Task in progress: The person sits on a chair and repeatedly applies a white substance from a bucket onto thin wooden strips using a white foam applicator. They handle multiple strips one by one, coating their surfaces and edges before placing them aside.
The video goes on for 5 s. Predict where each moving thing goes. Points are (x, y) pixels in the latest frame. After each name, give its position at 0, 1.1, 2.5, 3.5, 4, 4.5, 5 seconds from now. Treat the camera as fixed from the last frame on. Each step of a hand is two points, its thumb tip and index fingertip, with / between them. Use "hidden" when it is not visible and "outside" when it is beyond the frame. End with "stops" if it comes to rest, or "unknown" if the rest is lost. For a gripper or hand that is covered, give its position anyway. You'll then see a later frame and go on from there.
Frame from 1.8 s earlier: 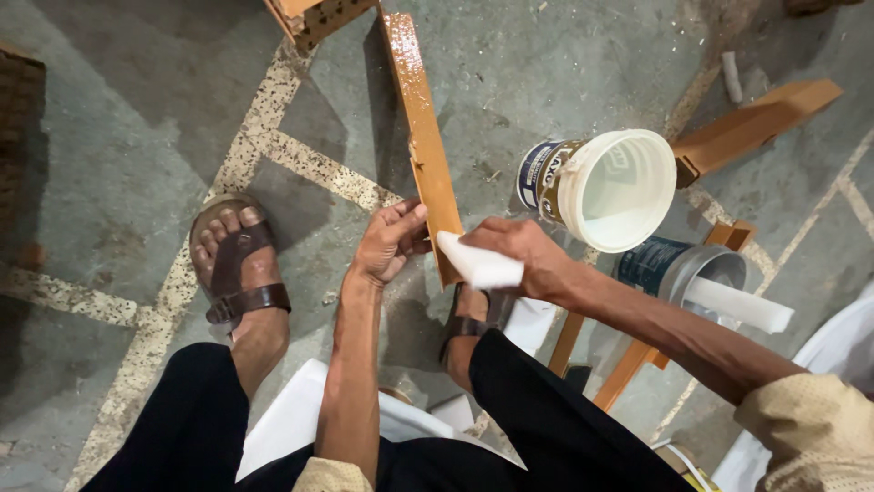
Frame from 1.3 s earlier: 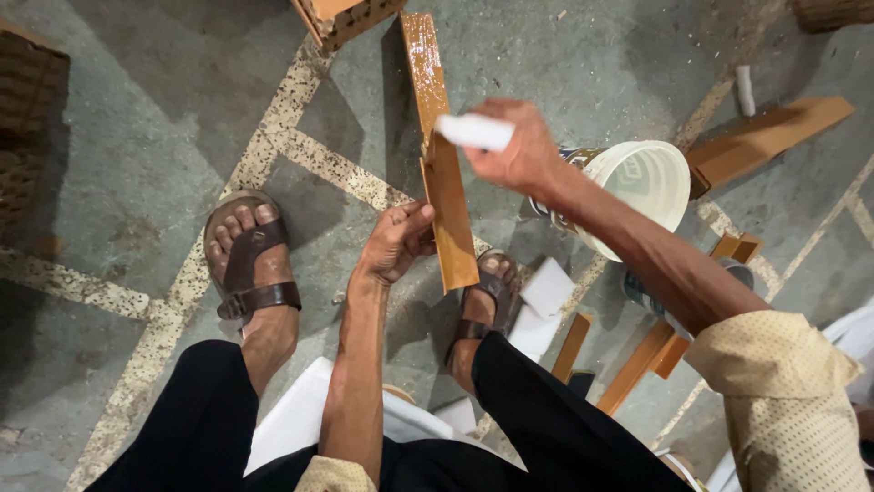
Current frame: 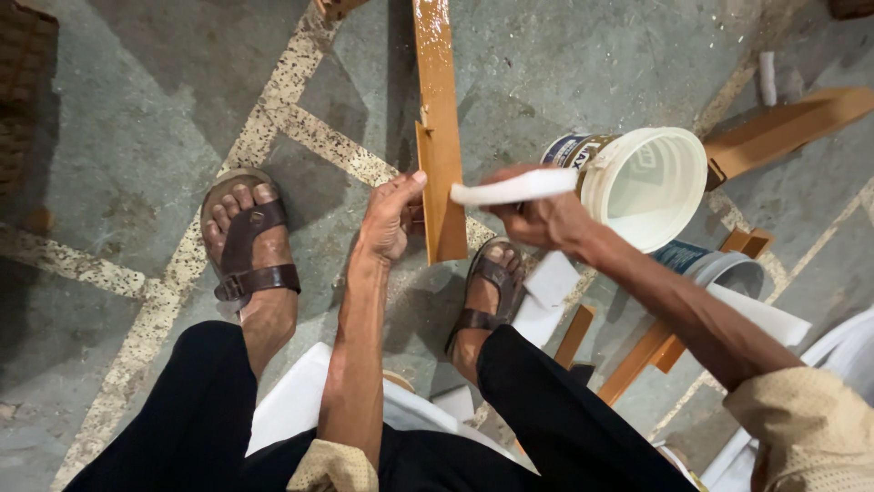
white foam applicator: (515, 187) (492, 272) (854, 332) (756, 376) outside (851, 196) (712, 209)
notched brown angle strip: (438, 126) (440, 123) outside stops
notched brown angle strip: (575, 336) (575, 336) (575, 336) (681, 335) (861, 296) (641, 80) (714, 20)
left hand: (419, 175)/(434, 177) (416, 167)/(437, 175) (452, 137)/(445, 152) (560, 135)/(562, 143) (791, 333)/(807, 293) (659, 116)/(637, 95) (626, 186)/(640, 135)
right hand: (490, 206)/(474, 191) (488, 288)/(465, 273) (804, 285)/(839, 282) (709, 353)/(795, 360) outside (770, 204)/outside (635, 237)/(769, 163)

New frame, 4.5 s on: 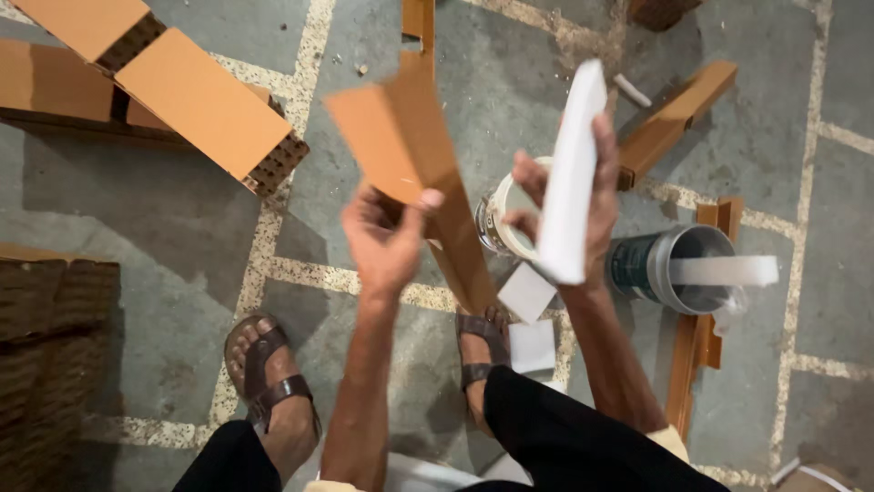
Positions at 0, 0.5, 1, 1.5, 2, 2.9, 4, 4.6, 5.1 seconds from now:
white foam applicator: (572, 171) (519, 218) (499, 233) (563, 175) (584, 182) (595, 159) (608, 71) (533, 211) (604, 58)
notched brown angle strip: (414, 178) (443, 126) (378, 188) (363, 267) (398, 235) (487, 227) (479, 221) (471, 216) (471, 212)
left hand: (428, 191)/(414, 186) (464, 232)/(454, 199) (394, 246)/(402, 223) (382, 314)/(405, 302) (407, 310)/(413, 284) (437, 305)/(472, 275) (430, 309)/(467, 264) (426, 309)/(444, 269) (420, 308)/(454, 265)
right hand: (521, 202)/(597, 120) (473, 262)/(542, 172) (486, 246)/(518, 199) (537, 196)/(540, 188) (555, 199)/(562, 194) (543, 184)/(553, 173) (556, 118)/(566, 99) (494, 219)/(493, 207) (548, 104)/(548, 90)

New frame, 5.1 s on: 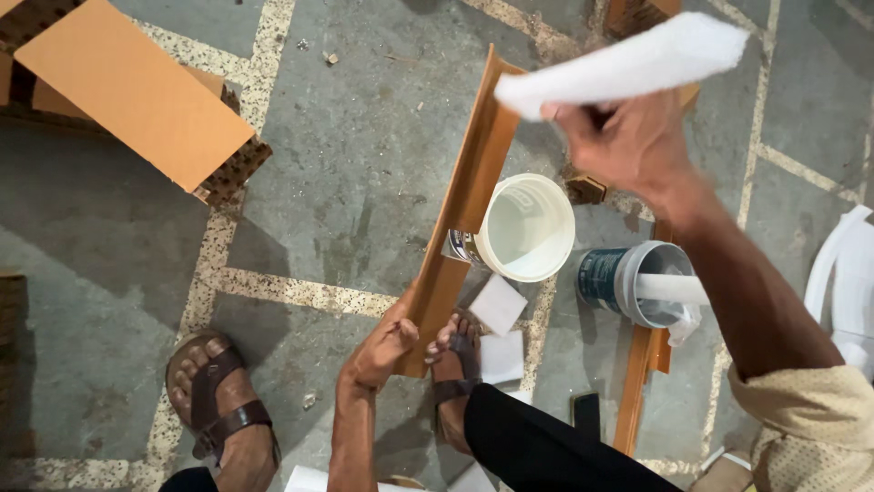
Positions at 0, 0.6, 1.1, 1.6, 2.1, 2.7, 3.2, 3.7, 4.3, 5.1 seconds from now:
white foam applicator: (621, 67) (607, 160) (582, 226) (652, 171) (645, 72) (679, 184) (530, 210) (556, 198) (637, 139) (716, 106)
notched brown angle strip: (457, 216) (461, 212) (462, 213) (460, 217) (464, 232) (450, 235) (429, 231) (431, 231) (456, 239) (465, 246)
left hand: (408, 325)/(438, 272) (405, 321)/(449, 270) (417, 318)/(447, 262) (401, 316)/(450, 278) (389, 316)/(455, 312) (372, 318)/(437, 305) (354, 297)/(424, 304) (359, 303)/(425, 299) (383, 303)/(449, 314) (382, 310)/(452, 316)
right hand: (556, 110)/(557, 94) (541, 170)/(540, 150) (534, 234)/(520, 205) (572, 192)/(568, 162) (570, 90)/(585, 68) (591, 201)/(597, 179) (520, 223)/(521, 198) (551, 214)/(548, 220) (581, 169)/(582, 148) (623, 103)/(628, 94)

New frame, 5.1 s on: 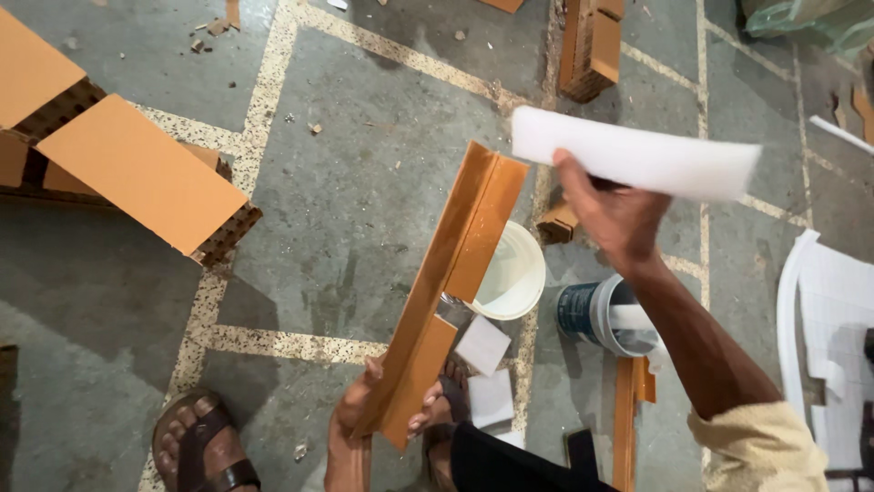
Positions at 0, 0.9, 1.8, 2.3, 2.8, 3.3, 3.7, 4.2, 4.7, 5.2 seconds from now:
white foam applicator: (635, 154) (602, 149) (554, 220) (587, 229) (509, 289) (582, 93) (498, 183) (530, 183) (449, 287) (492, 195)
notched brown angle strip: (440, 290) (447, 287) (444, 287) (439, 282) (437, 273) (436, 274) (424, 273) (414, 274) stops
left hand: (364, 358)/(433, 358) (382, 369)/(436, 331) (371, 370)/(431, 337) (366, 364)/(428, 340) (364, 358)/(428, 337) (376, 368)/(417, 301) (377, 362)/(406, 298) (350, 347)/(428, 347) (341, 347)/(416, 349) (344, 346)/(424, 358)
right hand: (559, 155)/(563, 148) (540, 158)/(538, 156) (507, 227)/(499, 211) (522, 247)/(514, 222) (480, 302)/(466, 283) (521, 142)/(527, 127) (457, 231)/(453, 226) (473, 208)/(473, 192) (423, 317)/(412, 301) (445, 227)/(444, 211)

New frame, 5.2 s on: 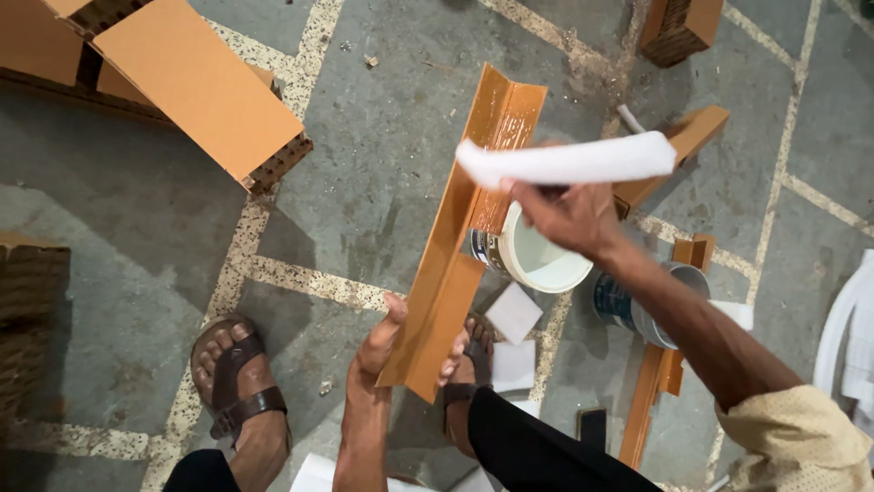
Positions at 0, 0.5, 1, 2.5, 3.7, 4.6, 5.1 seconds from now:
white foam applicator: (567, 163) (647, 165) (543, 220) (472, 257) (474, 295) (487, 289) (517, 281)
notched brown angle strip: (459, 232) (412, 251) (337, 226) (367, 275) (372, 276) (381, 276) (389, 276)
left hand: (383, 296)/(460, 320) (348, 272)/(427, 279) (262, 292)/(244, 255) (344, 292)/(281, 247) (372, 306)/(261, 264) (380, 306)/(271, 265) (394, 307)/(283, 263)
right hand: (509, 189)/(508, 172) (584, 198)/(582, 185) (531, 234)/(532, 222) (430, 283)/(421, 247) (433, 293)/(425, 271) (434, 275)/(429, 251) (443, 268)/(449, 249)

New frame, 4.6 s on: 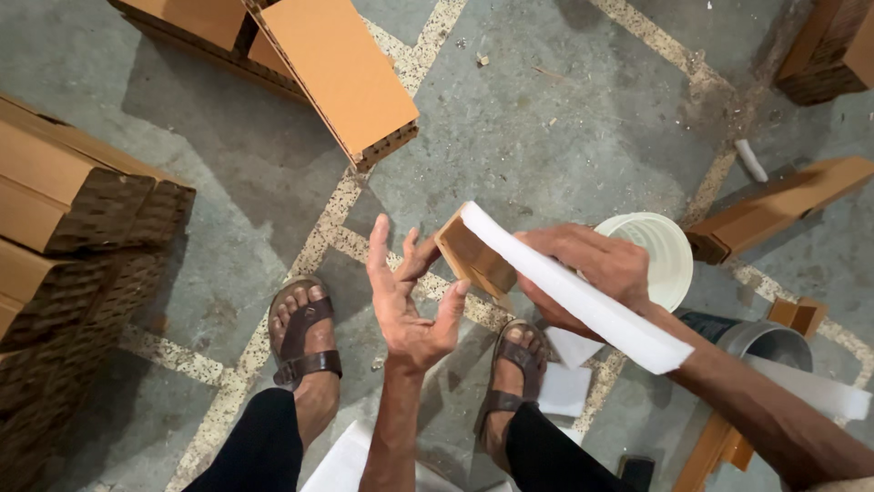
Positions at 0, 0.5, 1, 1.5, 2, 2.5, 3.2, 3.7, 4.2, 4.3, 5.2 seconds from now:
white foam applicator: (576, 290) (613, 286) (589, 312) (571, 288) (568, 224) (528, 172) (673, 185) (707, 243) (649, 241) (704, 220) (552, 191)
notched brown angle strip: (474, 254) (482, 256) (484, 260) (491, 262) (483, 236) (460, 244) (438, 255) (485, 269) (479, 271) (479, 268) (471, 270)
left hand: (465, 282)/(383, 221) (478, 287)/(394, 221) (473, 288)/(395, 223) (469, 279)/(470, 238) (469, 252)/(473, 234) (440, 267)/(459, 262) (424, 281)/(448, 262) (458, 288)/(486, 281) (454, 289)/(471, 293) (454, 288)/(469, 289) (445, 293)/(450, 308)
right hand: (526, 265)/(529, 241) (541, 258)/(551, 242) (528, 282)/(522, 260) (533, 284)/(528, 271) (528, 231)/(538, 219) (502, 202)/(504, 191) (622, 226)/(626, 206) (655, 256)/(666, 244) (620, 257)/(633, 234) (655, 244)/(667, 236) (525, 224)/(534, 210)

